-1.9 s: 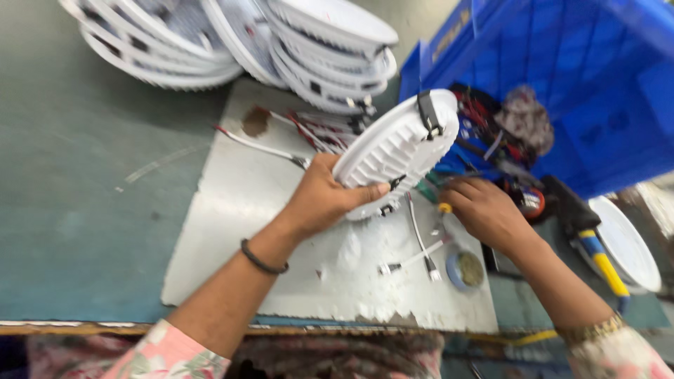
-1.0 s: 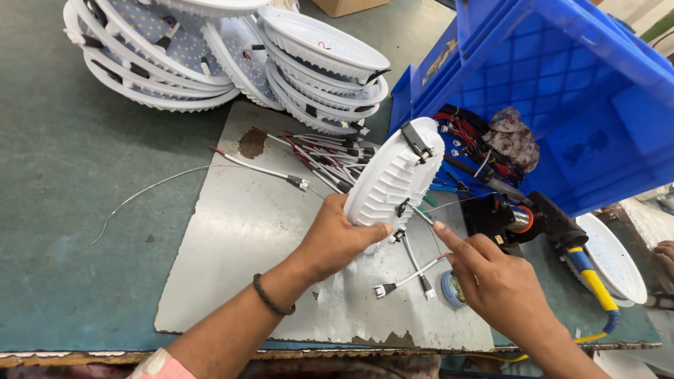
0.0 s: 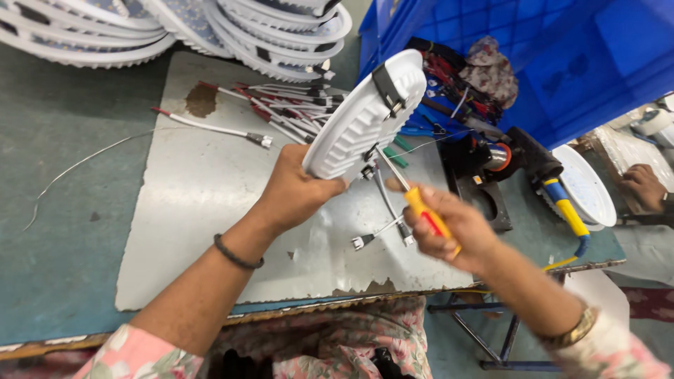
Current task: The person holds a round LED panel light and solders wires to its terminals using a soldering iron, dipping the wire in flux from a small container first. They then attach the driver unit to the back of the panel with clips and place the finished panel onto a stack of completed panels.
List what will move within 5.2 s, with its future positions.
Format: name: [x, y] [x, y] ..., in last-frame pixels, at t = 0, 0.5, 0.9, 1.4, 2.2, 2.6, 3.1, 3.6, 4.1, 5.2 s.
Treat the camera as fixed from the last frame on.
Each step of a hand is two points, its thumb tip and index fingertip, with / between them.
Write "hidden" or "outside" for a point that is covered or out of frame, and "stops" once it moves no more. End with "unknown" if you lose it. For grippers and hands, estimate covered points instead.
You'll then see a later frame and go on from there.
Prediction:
round white LED panel light: [365, 118] [328, 102] [324, 104] [325, 124] [334, 113] [335, 121] [332, 114] [329, 117] [333, 119] [379, 160]
yellow and red screwdriver: [416, 200] [448, 180] [435, 187] stops
short white wire with connector: [383, 228] [383, 228] [384, 227] [362, 188] [357, 162] [367, 158] [384, 155] [380, 152] [385, 152] hidden
left hand: [343, 181]/[352, 166] [322, 166]/[324, 139] [316, 163]/[317, 131] [325, 157]/[325, 129] [330, 148]/[331, 120] [332, 156]/[334, 126] [318, 173]/[322, 152] [315, 175]/[318, 155] [316, 178]/[320, 160] [354, 210]/[379, 203]
right hand: [407, 209]/[390, 190] [441, 185]/[438, 168] [416, 207]/[408, 204] [361, 158]/[372, 133] [370, 125]/[367, 129] [369, 129]/[365, 133] [359, 147]/[357, 147] [355, 150]/[358, 146] [356, 151]/[363, 146] [391, 153]/[386, 159]

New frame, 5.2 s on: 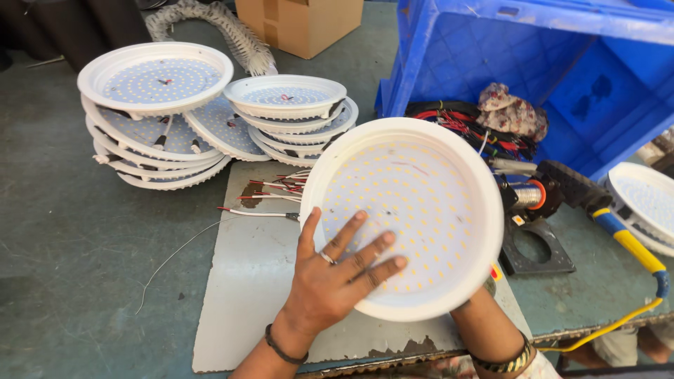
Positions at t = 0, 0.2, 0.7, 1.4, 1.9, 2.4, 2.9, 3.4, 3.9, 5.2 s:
round white LED panel light: [401, 218] [415, 223] [409, 214] [407, 214] [388, 204] [386, 212] [383, 216] [378, 210] [382, 219] [387, 285]
short white wire with connector: hidden hidden hidden [402, 209] [382, 198] [376, 204] [373, 206] [367, 201] [370, 210] [387, 272]
left hand: [378, 270]/[400, 261] [391, 281]/[411, 270] [391, 273]/[407, 260] [390, 269]/[407, 257] [376, 260]/[394, 243] [380, 265]/[395, 243] [377, 271]/[394, 245] [378, 265]/[387, 241] [378, 276]/[390, 250] [364, 327]/[386, 316]
right hand: [417, 208]/[415, 214] [439, 214]/[435, 217] [431, 217]/[425, 212] [426, 216]/[417, 201] [408, 213]/[396, 194] [400, 220]/[386, 203] [400, 220]/[383, 206] [397, 213]/[370, 207] [394, 218]/[372, 207] [399, 277]/[391, 254]

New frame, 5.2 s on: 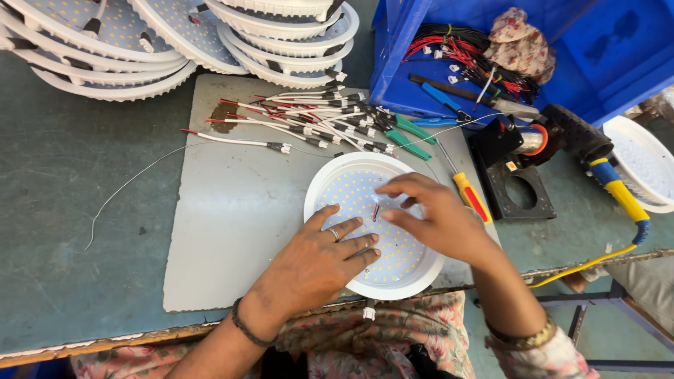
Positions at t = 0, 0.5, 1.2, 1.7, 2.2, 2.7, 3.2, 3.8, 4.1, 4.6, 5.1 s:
round white LED panel light: [375, 225] [375, 227] [372, 221] [376, 222] [376, 227] [378, 222] [384, 214] [395, 200] [390, 205] [373, 227] [367, 231]
short white wire with connector: [376, 213] [372, 219] [369, 208] [370, 213] [373, 213] [383, 211] [390, 208] [384, 210] [380, 211] [375, 212] [369, 214]
green-handled wire stripper: [395, 128] [395, 128] [395, 128] [395, 128] [402, 128] [419, 129] [457, 142] [528, 165] [531, 186] [499, 216] [461, 214]
left hand: [348, 266]/[371, 255] [370, 310]/[375, 267] [363, 212]/[367, 196] [365, 216]/[357, 216] [365, 214]/[366, 206] [371, 220]/[379, 220] [380, 212]/[383, 214] [383, 196]/[390, 193] [382, 199]/[387, 200] [362, 239]/[370, 225] [368, 269]/[371, 219]
right hand: [388, 218]/[381, 193] [370, 222]/[377, 214] [425, 189]/[411, 211] [457, 77]/[456, 85] [406, 154]/[393, 112] [407, 147]/[401, 126] unknown

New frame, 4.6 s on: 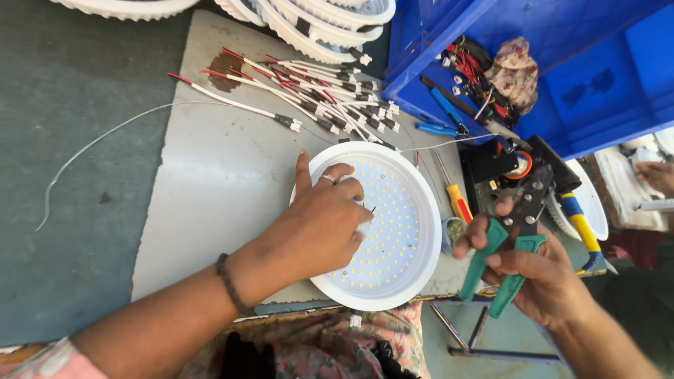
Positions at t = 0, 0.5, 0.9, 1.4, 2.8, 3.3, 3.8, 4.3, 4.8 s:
green-handled wire stripper: [513, 237] [464, 228] [448, 219] [440, 219] [436, 226] [435, 226] [432, 226] [426, 226] [426, 230]
left hand: [355, 237]/[363, 223] [360, 270]/[368, 218] stops
right hand: [502, 260]/[494, 213] [469, 256]/[431, 227] [431, 243]/[416, 242] [429, 247]/[417, 239] [441, 243]/[421, 224] [439, 242]/[416, 221] [436, 240]/[418, 221] stops

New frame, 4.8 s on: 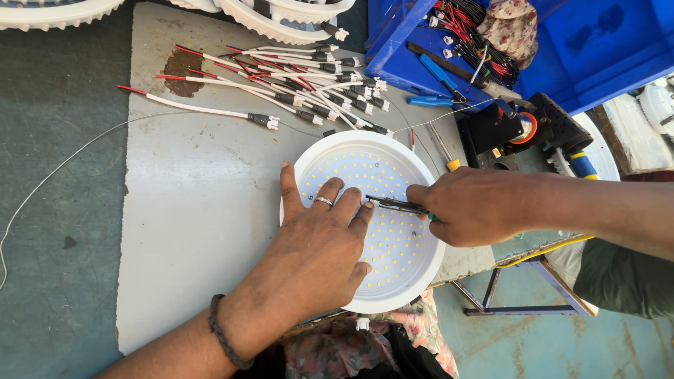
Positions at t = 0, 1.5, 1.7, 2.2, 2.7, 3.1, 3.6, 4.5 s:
round white LED panel light: [362, 221] [353, 222] [351, 203] [341, 206] [335, 214] [352, 211] [363, 206] [362, 207]
short white wire with connector: [368, 200] [351, 208] [347, 192] [341, 197] [334, 201] [350, 211] [364, 206] [365, 207]
green-handled wire stripper: [430, 214] [381, 114] stops
small blue flux container: hidden [461, 216] [461, 216] [461, 216] [461, 216] [458, 215] [412, 206] [402, 211]
left hand: [364, 268]/[363, 205] [344, 227]/[348, 203] [340, 216]/[350, 200] [336, 221]/[332, 211] [335, 219]/[330, 209] [344, 217]/[338, 212] [352, 210]/[353, 206] [356, 212]/[352, 209]
right hand: [438, 224]/[419, 206] [396, 258]/[391, 228] [402, 240]/[391, 203] [393, 240]/[383, 210] [425, 247]/[480, 223] [429, 233]/[482, 207] [402, 238]/[445, 175] [397, 241]/[434, 178]

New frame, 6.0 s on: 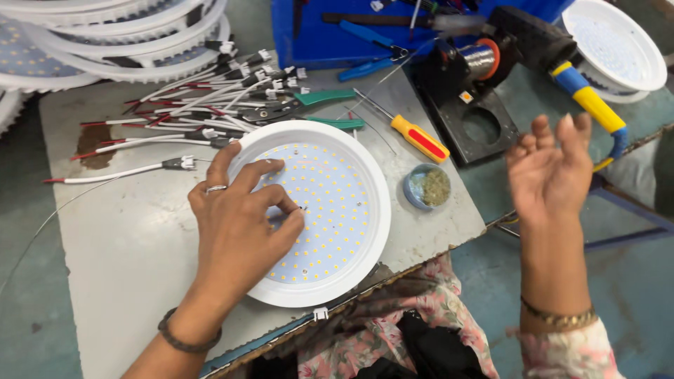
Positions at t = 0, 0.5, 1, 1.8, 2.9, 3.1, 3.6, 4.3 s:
round white LED panel light: [302, 213] [315, 213] [320, 208] [321, 208] [319, 209] [318, 209] [306, 213] [310, 210]
short white wire with connector: [302, 210] [308, 208] [316, 205] [316, 206] [315, 207] stops
yellow and blue soldering iron: [571, 81] [586, 64] [450, 193] [409, 198] [437, 192] [485, 184] [506, 151] [506, 139]
left hand: [295, 217]/[287, 216] [301, 215]/[295, 219] [309, 213]/[304, 217] [310, 215]/[305, 219] [306, 214]/[300, 216] stops
right hand: [565, 124]/[576, 117] [601, 130]/[601, 124] [512, 182]/[507, 183] [462, 180]/[457, 180] [492, 179]/[484, 179] [533, 178]/[527, 181] [524, 135]/[517, 138] [537, 113]/[528, 120]

